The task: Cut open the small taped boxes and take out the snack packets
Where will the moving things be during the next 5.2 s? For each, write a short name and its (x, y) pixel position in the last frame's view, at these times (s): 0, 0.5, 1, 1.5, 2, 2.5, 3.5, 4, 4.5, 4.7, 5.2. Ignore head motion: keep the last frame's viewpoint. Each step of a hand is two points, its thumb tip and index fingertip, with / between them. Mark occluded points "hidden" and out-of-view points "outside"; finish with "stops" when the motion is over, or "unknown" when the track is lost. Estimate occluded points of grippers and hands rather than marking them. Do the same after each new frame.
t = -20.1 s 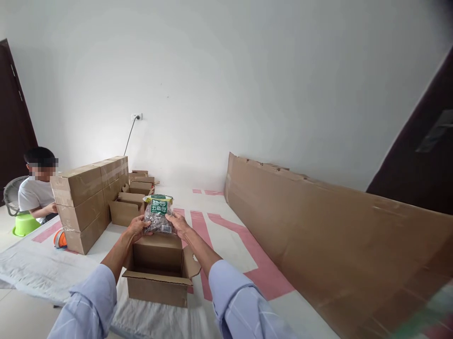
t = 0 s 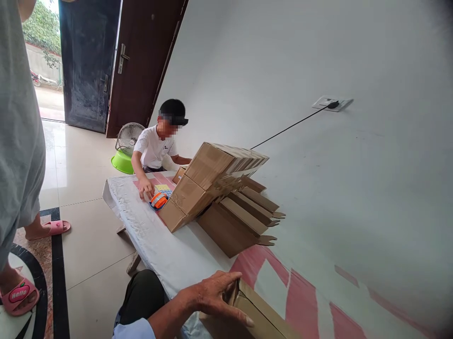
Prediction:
small taped cardboard box: (251, 318) (256, 322) outside outside outside outside outside outside outside outside outside
left hand: outside/(243, 275) (253, 338)/(240, 273) (242, 316)/(240, 268) (246, 317)/(248, 272) (252, 321)/(252, 275) (255, 309)/(256, 275) (264, 323)/(253, 272) (269, 322)/(256, 271) (265, 313)/(254, 269) (261, 297)/(254, 267) (272, 300)/(260, 273)

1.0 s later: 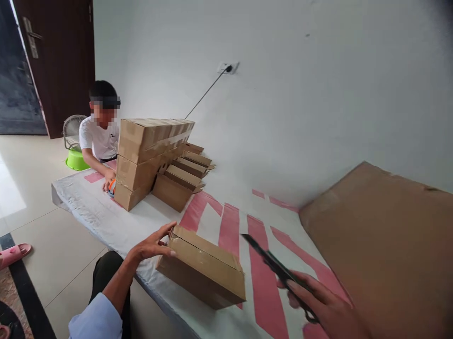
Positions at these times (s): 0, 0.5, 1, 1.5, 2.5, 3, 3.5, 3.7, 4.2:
green utility knife: hidden (287, 252) (324, 251) (354, 259) (373, 281) outside outside outside outside
small taped cardboard box: (203, 267) (210, 270) (213, 271) (213, 270) (212, 266) (212, 265) (210, 263) (208, 262) (217, 268)
left hand: (175, 257)/(177, 222) (175, 256)/(180, 223) (178, 257)/(183, 224) (179, 247)/(184, 223) (184, 254)/(183, 221) (186, 251)/(184, 219) (183, 247)/(183, 218) (182, 236)/(183, 217) (190, 235)/(189, 220)

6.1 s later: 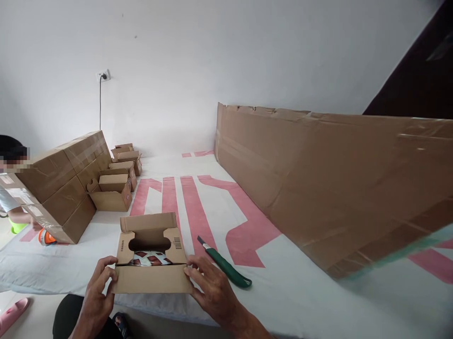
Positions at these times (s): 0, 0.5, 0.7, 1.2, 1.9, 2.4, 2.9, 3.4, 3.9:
small taped cardboard box: (151, 258) (151, 257) (150, 259) (152, 262) (151, 269) (152, 267) (154, 264) (148, 268) (148, 268)
white snack packet: (150, 258) (150, 258) (150, 258) (150, 258) (144, 261) (155, 250) (155, 245) (154, 225) (146, 207)
left hand: (117, 283)/(114, 286) (127, 257)/(142, 259) (139, 272)/(142, 262) (136, 281)/(128, 256) (137, 279)/(130, 258) (140, 273)/(127, 261) (137, 265)/(128, 252) (136, 238)/(125, 211) (126, 217)/(131, 205)
right hand: (195, 275)/(183, 276) (163, 257)/(154, 257) (165, 285)/(166, 260) (176, 267)/(184, 256) (150, 270)/(154, 264) (158, 235)/(163, 244) (158, 227)/(162, 236) (157, 207)/(167, 214) (146, 181)/(154, 186)

